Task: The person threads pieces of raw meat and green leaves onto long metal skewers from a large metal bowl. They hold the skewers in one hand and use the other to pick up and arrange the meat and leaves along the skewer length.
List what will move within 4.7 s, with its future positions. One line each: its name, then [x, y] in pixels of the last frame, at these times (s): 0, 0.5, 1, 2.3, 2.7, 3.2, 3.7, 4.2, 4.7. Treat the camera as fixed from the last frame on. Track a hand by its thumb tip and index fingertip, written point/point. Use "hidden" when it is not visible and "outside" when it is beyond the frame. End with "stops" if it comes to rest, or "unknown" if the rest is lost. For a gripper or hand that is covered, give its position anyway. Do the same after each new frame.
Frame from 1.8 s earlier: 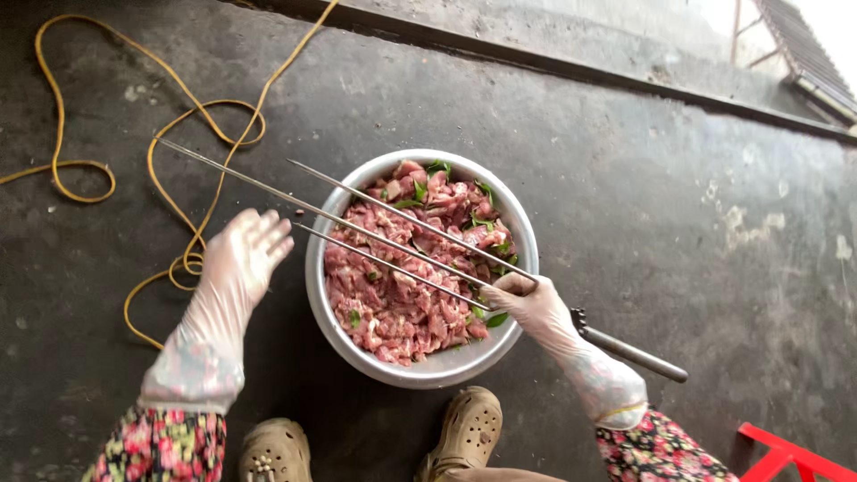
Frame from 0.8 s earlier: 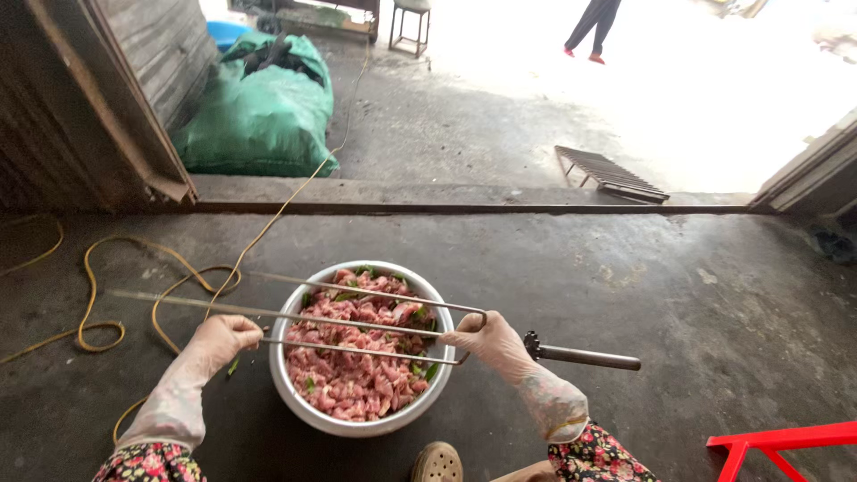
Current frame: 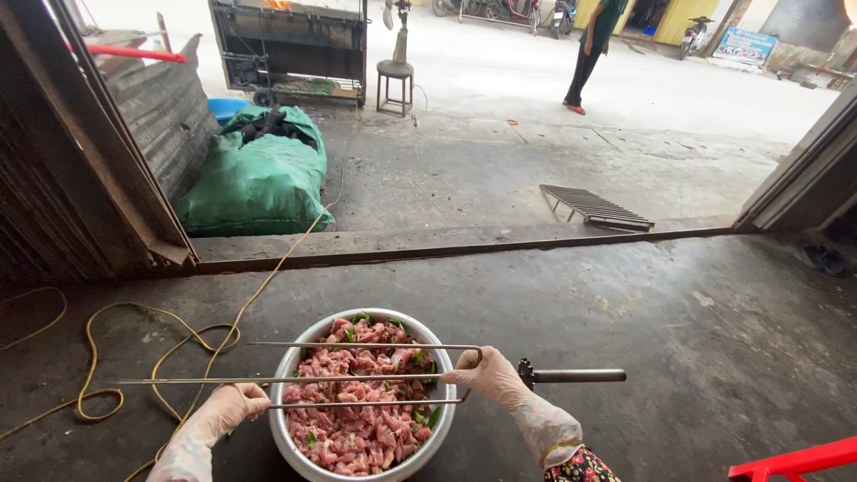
three-pronged metal skewer: [382, 378] [379, 369] [430, 352] [395, 376] [394, 370] [401, 357] [403, 359] [400, 356] [407, 355]
left hand: [276, 400]/[271, 403] [268, 399]/[264, 405] [296, 392]/[286, 398] [148, 387]/[161, 384] [174, 358]/[182, 354] [182, 327]/[190, 319] [184, 332]/[193, 331] [181, 323]/[203, 328] [213, 334]/[220, 342]
right hand: [445, 380]/[460, 380] [438, 369]/[452, 368] [448, 338]/[463, 349] [452, 353]/[463, 369] [453, 347]/[468, 356] [464, 345]/[474, 366] [462, 344]/[472, 365] [467, 341]/[473, 361] [474, 340]/[481, 358]

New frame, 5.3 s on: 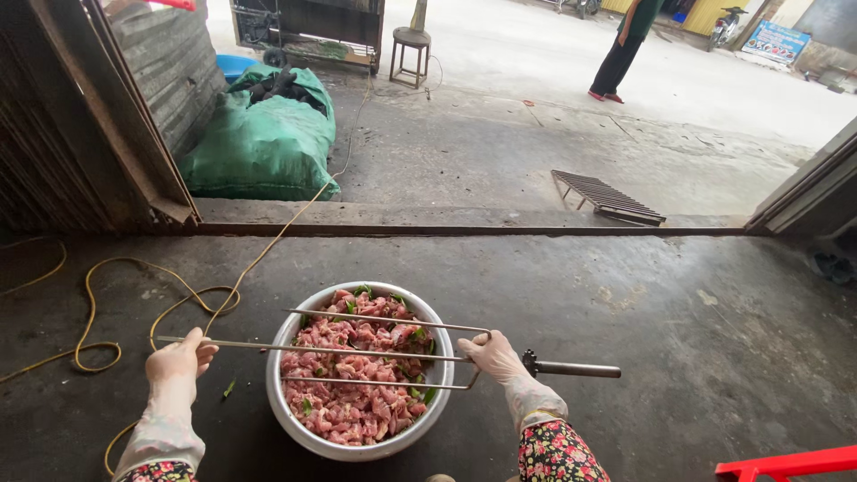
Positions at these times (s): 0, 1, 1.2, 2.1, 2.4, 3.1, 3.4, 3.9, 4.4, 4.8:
three-pronged metal skewer: [391, 355] [408, 361] [408, 356] [399, 358] [398, 359] [397, 342] [471, 344] [451, 367] [452, 364] [451, 373]
left hand: [199, 329]/[208, 339] [188, 340]/[197, 346] [183, 334]/[198, 342] [168, 334]/[188, 337] [174, 341]/[183, 344] [161, 326]/[174, 326] [207, 315]/[214, 316] [286, 354]/[289, 361] [299, 361]/[293, 371] [294, 365]/[292, 366]
right hand: [460, 342]/[471, 357] [467, 347]/[477, 359] [470, 340]/[482, 350] [459, 370]/[471, 370] [460, 369]/[472, 368] [452, 353]/[464, 353] [461, 346]/[475, 352] [483, 394]/[497, 403] [492, 405]/[497, 414] [502, 416]/[507, 421]

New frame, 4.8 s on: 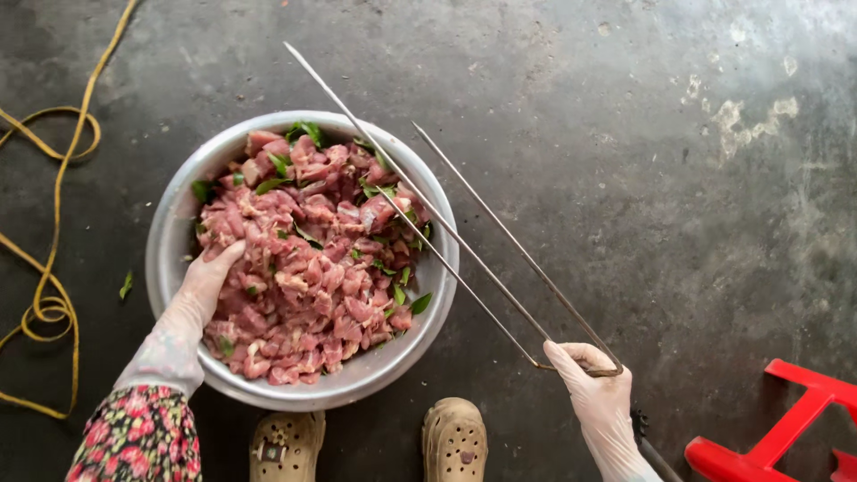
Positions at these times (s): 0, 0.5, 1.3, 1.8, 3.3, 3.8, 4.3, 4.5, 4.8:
three-pronged metal skewer: [482, 265] [496, 253] [529, 253] [518, 269] [489, 271] [483, 271] [441, 284] [435, 292] [441, 300]
left hand: [243, 240]/[243, 226] [369, 275]/[360, 243] [440, 231]/[430, 222] [386, 291]/[378, 287] [369, 287]/[356, 276] [407, 349]/[399, 333] [318, 305]/[330, 291] [282, 308]/[302, 272] [274, 312]/[307, 259]
right hand: [553, 344]/[555, 344] [557, 345]/[559, 342] [595, 338]/[593, 337] [574, 336]/[570, 338] [547, 325]/[544, 330] [535, 329]/[534, 333] [500, 336]/[501, 340] [498, 351]/[501, 349] [505, 361]/[509, 355]

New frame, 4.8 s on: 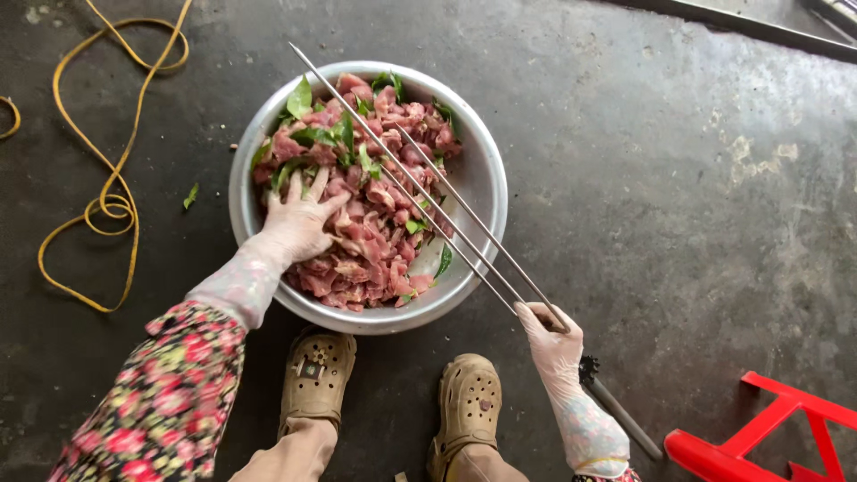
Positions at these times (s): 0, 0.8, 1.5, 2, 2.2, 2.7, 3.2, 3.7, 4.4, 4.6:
three-pronged metal skewer: [469, 245] [463, 250] [445, 261] [453, 278] [457, 279] [453, 282] [458, 280] [457, 261] [456, 276] [457, 275]
raw meat piece: hidden hidden [202, 122] [192, 123] [201, 131] [201, 118] [228, 114] [359, 174] [345, 205] [339, 207]
raw meat piece: hidden hidden hidden hidden hidden hidden hidden hidden [218, 135] [200, 117]
left hand: [316, 232]/[350, 190] [402, 270]/[398, 264] [205, 121]/[208, 113] [191, 124]/[194, 114] [197, 132]/[204, 122] [190, 122]/[202, 110] [218, 114]/[227, 102] [324, 183]/[309, 178] [208, 127]/[215, 119] [199, 119]/[207, 114]
right hand: [521, 306]/[525, 303] [521, 312]/[524, 311] [524, 317]/[529, 316] [520, 320]/[524, 315] [520, 320]/[527, 319] [515, 326]/[525, 321] [519, 329]/[527, 329] [513, 314]/[523, 312] [516, 321]/[521, 316] [517, 321]/[523, 320]

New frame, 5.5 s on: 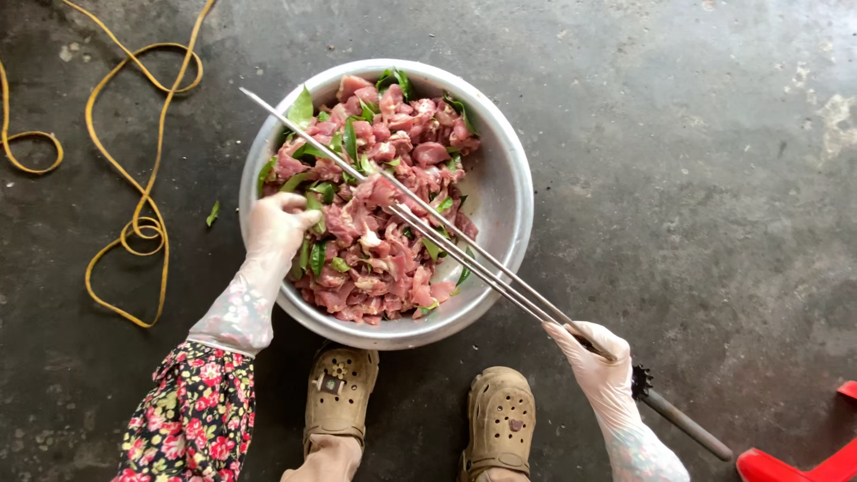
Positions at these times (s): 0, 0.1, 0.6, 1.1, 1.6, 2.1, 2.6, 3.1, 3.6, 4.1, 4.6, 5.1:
three-pronged metal skewer: [482, 272] [484, 268] [487, 265] [482, 263] [482, 264] [484, 265] [485, 264] [492, 280] [494, 283] [496, 288] [495, 283] [493, 279]
raw meat piece: [382, 193] [385, 188] [393, 184] [391, 183] [389, 183] [392, 183] [393, 182] [379, 206] [376, 213] [378, 210] hidden hidden
raw meat piece: hidden hidden hidden hidden hidden [313, 198] [304, 171] [219, 132] [229, 134] [240, 128] [342, 175] [364, 190]
green leaf: hidden hidden hidden hidden hidden [330, 195] [317, 179] [247, 140] [214, 129] [231, 129] [337, 176] [368, 196]
left hand: [315, 209]/[304, 200] [314, 203]/[307, 197] [347, 223]/[345, 208] [368, 248]/[368, 238] [372, 241]/[377, 241] [323, 193]/[325, 184] [305, 174]/[306, 165] [237, 128]/[224, 121] [219, 125]/[222, 119] [234, 123]/[246, 114] [326, 183]/[350, 168] [337, 164]/[336, 123]

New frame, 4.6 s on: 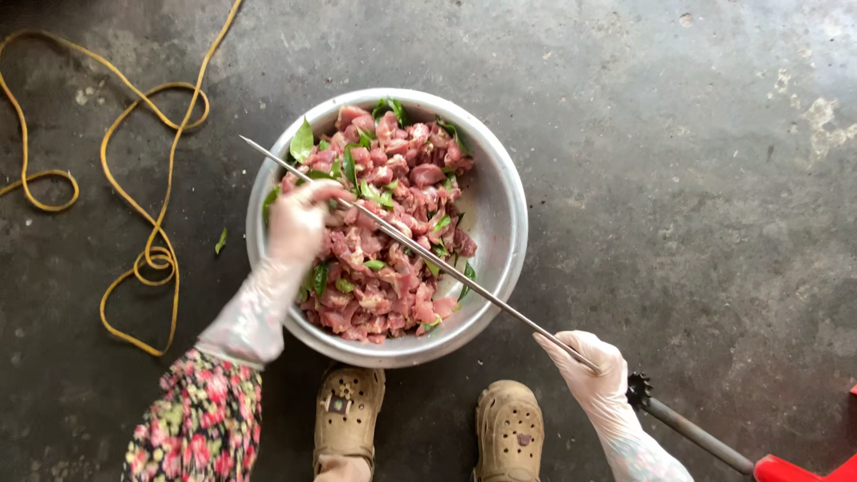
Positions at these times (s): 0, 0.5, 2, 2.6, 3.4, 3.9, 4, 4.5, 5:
raw meat piece: [337, 204] [359, 217] [374, 208] [362, 239] [365, 227] [377, 213] [379, 214] [371, 217] [370, 233]
green leaf: [332, 205] [363, 222] [374, 211] [365, 241] [363, 226] [376, 213] [376, 214] [368, 219] hidden
raw meat piece: hidden hidden [302, 190] [219, 152] [351, 218] [365, 202] [366, 203] [359, 208] [358, 228]
raw meat piece with leaf bit: hidden hidden hidden hidden hidden hidden hidden [300, 243] [232, 186]
left hand: [322, 212]/[344, 197] [330, 195]/[328, 156] [313, 203]/[315, 191] [224, 163]/[226, 149] [307, 276]/[300, 270] [323, 249]/[308, 236] [322, 253]/[308, 249] [316, 251]/[316, 227] [227, 183]/[227, 176]

